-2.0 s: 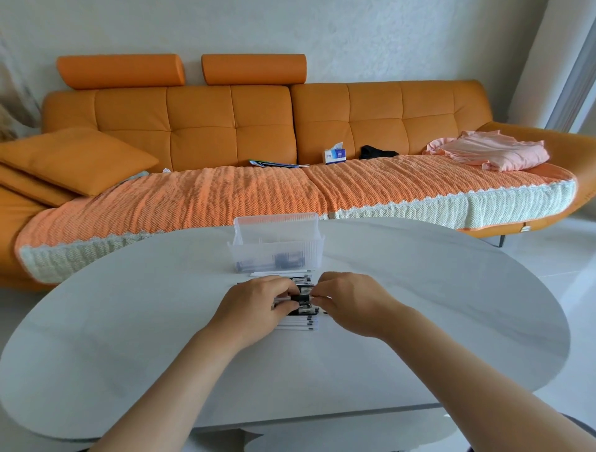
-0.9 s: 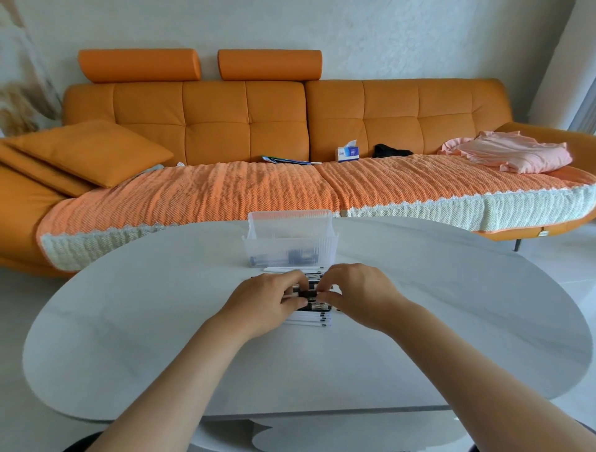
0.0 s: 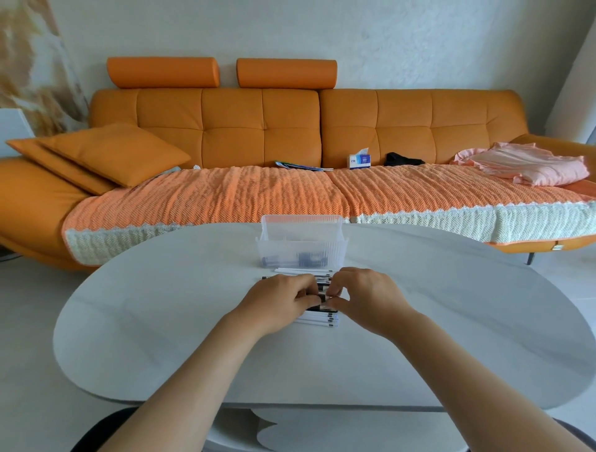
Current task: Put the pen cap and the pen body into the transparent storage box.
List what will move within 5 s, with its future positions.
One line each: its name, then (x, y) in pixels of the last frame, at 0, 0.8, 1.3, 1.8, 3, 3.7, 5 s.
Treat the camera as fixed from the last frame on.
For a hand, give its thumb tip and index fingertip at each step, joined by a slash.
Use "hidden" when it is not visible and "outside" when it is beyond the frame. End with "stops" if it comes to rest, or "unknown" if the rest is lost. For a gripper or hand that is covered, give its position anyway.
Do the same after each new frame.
clear pen body with black grip: (309, 294) (267, 289) (299, 301) (297, 317) (291, 284) (296, 288) (279, 282)
thin pen refill: hidden (311, 295) (321, 301) (318, 324) stops
left hand: (319, 295)/(310, 299) (273, 293)/(272, 287) (309, 303)/(310, 300) (310, 322)/(310, 314) (300, 286)/(300, 276) (298, 293)/(303, 285) (290, 280)/(294, 278)
right hand: (325, 298)/(330, 293) (356, 296)/(355, 303) (332, 301)/(332, 302) (355, 299)/(357, 295) (338, 273)/(337, 277) (330, 287)/(322, 276) (347, 275)/(339, 275)

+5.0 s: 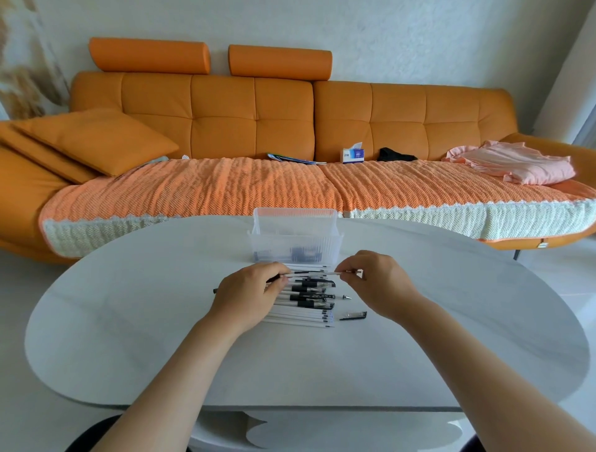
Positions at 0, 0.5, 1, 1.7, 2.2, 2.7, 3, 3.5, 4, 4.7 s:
clear pen body with black grip: (272, 279) (280, 285) (294, 293) (302, 290) (304, 294) (304, 294) (303, 294) (302, 292) stops
silver pen tip cone: (346, 297) (346, 297) (346, 297) (346, 297) (346, 297) (346, 297) (345, 297) (325, 291) (319, 288) (324, 290)
white pen refill: (315, 274) (312, 279) (310, 289) (320, 285) hidden hidden hidden hidden hidden hidden
left hand: (284, 276)/(288, 274) (295, 281)/(297, 278) (313, 290)/(312, 288) (316, 287)/(314, 290) (315, 286)/(315, 290) (319, 293)/(320, 291) (316, 292)/(319, 288) stops
right hand: (343, 271)/(335, 271) (333, 279)/(322, 266) (316, 290)/(314, 287) (328, 284)/(331, 300) (355, 300)/(355, 300) (354, 285)/(348, 285) (347, 295)/(341, 297) (328, 292)/(326, 289) (322, 289)/(319, 285) (325, 284)/(328, 293)

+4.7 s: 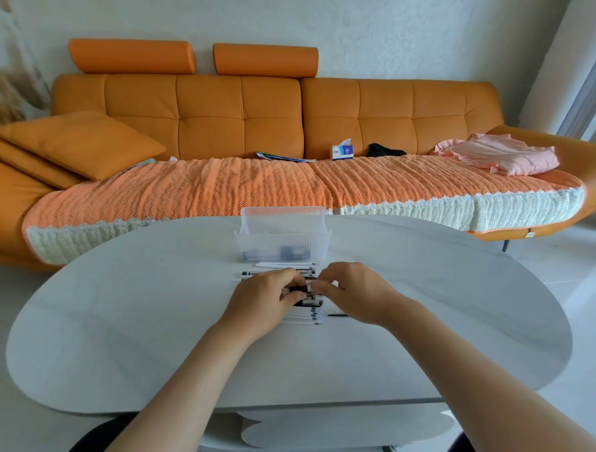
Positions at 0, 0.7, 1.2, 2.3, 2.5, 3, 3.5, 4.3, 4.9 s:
clear pen body with black grip: (294, 289) (295, 290) (295, 291) (294, 292) (296, 293) (304, 292) (298, 291) (289, 227) (283, 237)
clear pen cap with black clip: (337, 315) (337, 315) (337, 315) (341, 291) (337, 290) (326, 288) (307, 290) (305, 227) hidden
left hand: (303, 292)/(303, 285) (303, 294)/(304, 287) (303, 295)/(305, 288) (304, 291)/(306, 286) (306, 292)/(308, 286) (301, 289)/(305, 294) (295, 290)/(301, 289) (254, 252)/(245, 223) (267, 259)/(257, 225)
right hand: (312, 282)/(315, 290) (314, 285)/(315, 294) (315, 288)/(313, 290) (330, 295)/(330, 288) (326, 295)/(325, 287) (316, 287)/(316, 293) (309, 288)/(314, 304) (325, 224)/(316, 219) (289, 234)/(284, 236)

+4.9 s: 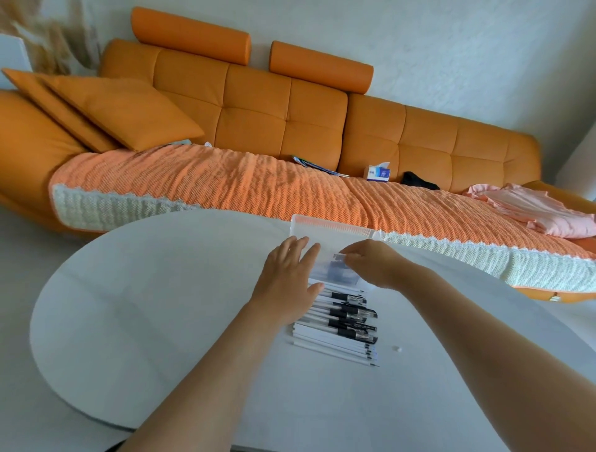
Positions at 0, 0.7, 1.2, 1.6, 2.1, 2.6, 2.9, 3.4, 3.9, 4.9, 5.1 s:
thin pen refill: (335, 355) (335, 355) (345, 359) (354, 321) (348, 323) (345, 320) (345, 321) (342, 349) hidden hidden hidden
tiny white refill tip protector: (399, 349) (399, 349) (398, 353) (394, 336) (385, 336) (376, 331) hidden hidden hidden hidden hidden
clear pen body with black grip: hidden hidden (341, 307) (341, 307) hidden hidden hidden (346, 310) (347, 308) (350, 323) (349, 322)
clear pen cap with black clip: hidden hidden (373, 314) (373, 314) hidden hidden hidden (368, 315) (365, 311) (365, 327) (365, 325)
left hand: (323, 278)/(317, 239) (357, 310)/(355, 303) (369, 365)/(361, 354) (365, 336)/(361, 336) (364, 332)/(362, 336) (363, 331)/(366, 335) (360, 331)/(364, 335) (364, 345)/(366, 346) (359, 355)/(364, 332) (357, 329)/(356, 322) (358, 329)/(356, 319)
right hand: (348, 255)/(339, 255) (399, 319)/(380, 322) (400, 347)/(395, 349) (396, 339)/(390, 333) (390, 338)/(388, 335) (380, 333)/(377, 329) (377, 332)/(385, 341) (377, 314)/(371, 314) (369, 308)/(361, 304) (371, 329)/(361, 331) (374, 325)/(376, 336)

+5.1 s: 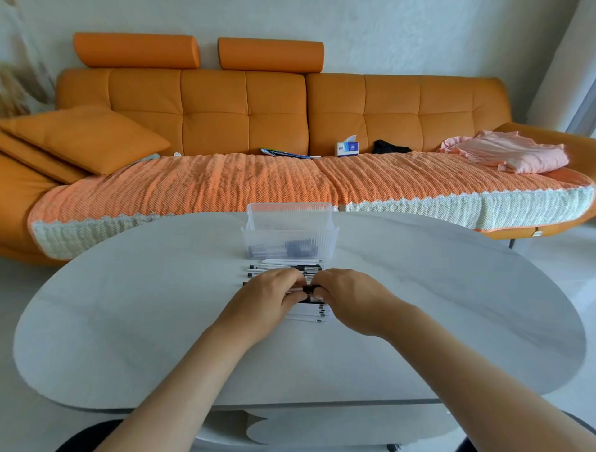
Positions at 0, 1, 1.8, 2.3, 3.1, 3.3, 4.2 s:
clear pen cap with black clip: (316, 289) (345, 290) hidden hidden hidden hidden hidden
right hand: (318, 286)/(323, 295) (343, 290)/(337, 288) (325, 282)/(326, 292) (320, 284)/(323, 291) (319, 300)/(321, 285) (318, 289)/(320, 291) (319, 297)/(324, 293)

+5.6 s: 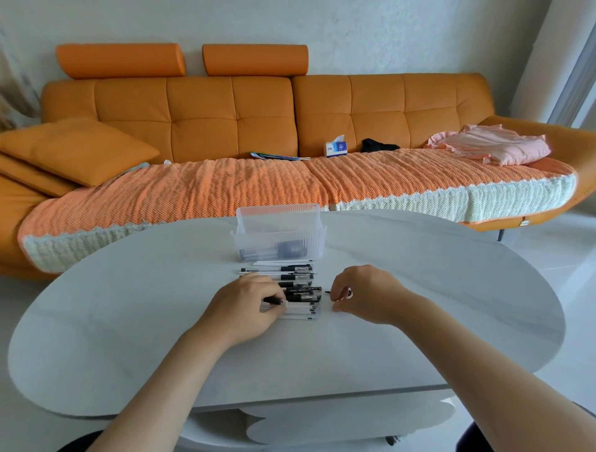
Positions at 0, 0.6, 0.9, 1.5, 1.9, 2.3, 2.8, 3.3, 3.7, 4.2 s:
clear pen body with black grip: (272, 300) (277, 302) (277, 303) (264, 284) (269, 291) (262, 279) (257, 278) (270, 290) (270, 289) (281, 295)
thin pen refill: (300, 308) (289, 317) stops
white pen refill: hidden (296, 273) (296, 272) (297, 268) (297, 280) (297, 273) (296, 273) (299, 282) (300, 281) (300, 292)
left hand: (283, 305)/(282, 305) (287, 312)/(289, 294) (288, 311)/(291, 294) (265, 286)/(273, 261) (259, 293)/(277, 286) (278, 277)/(274, 269) (267, 274)/(269, 274) (283, 288)/(289, 278) (282, 287)/(286, 282) (297, 292)/(300, 291)
right hand: (333, 303)/(332, 298) (325, 266)/(323, 267) (315, 267)/(315, 271) (322, 264)/(321, 268) (317, 278)/(309, 279) (334, 267)/(324, 277) (333, 266)/(323, 275) (316, 279)/(308, 277) (325, 275)/(321, 276) (307, 291)/(304, 293)

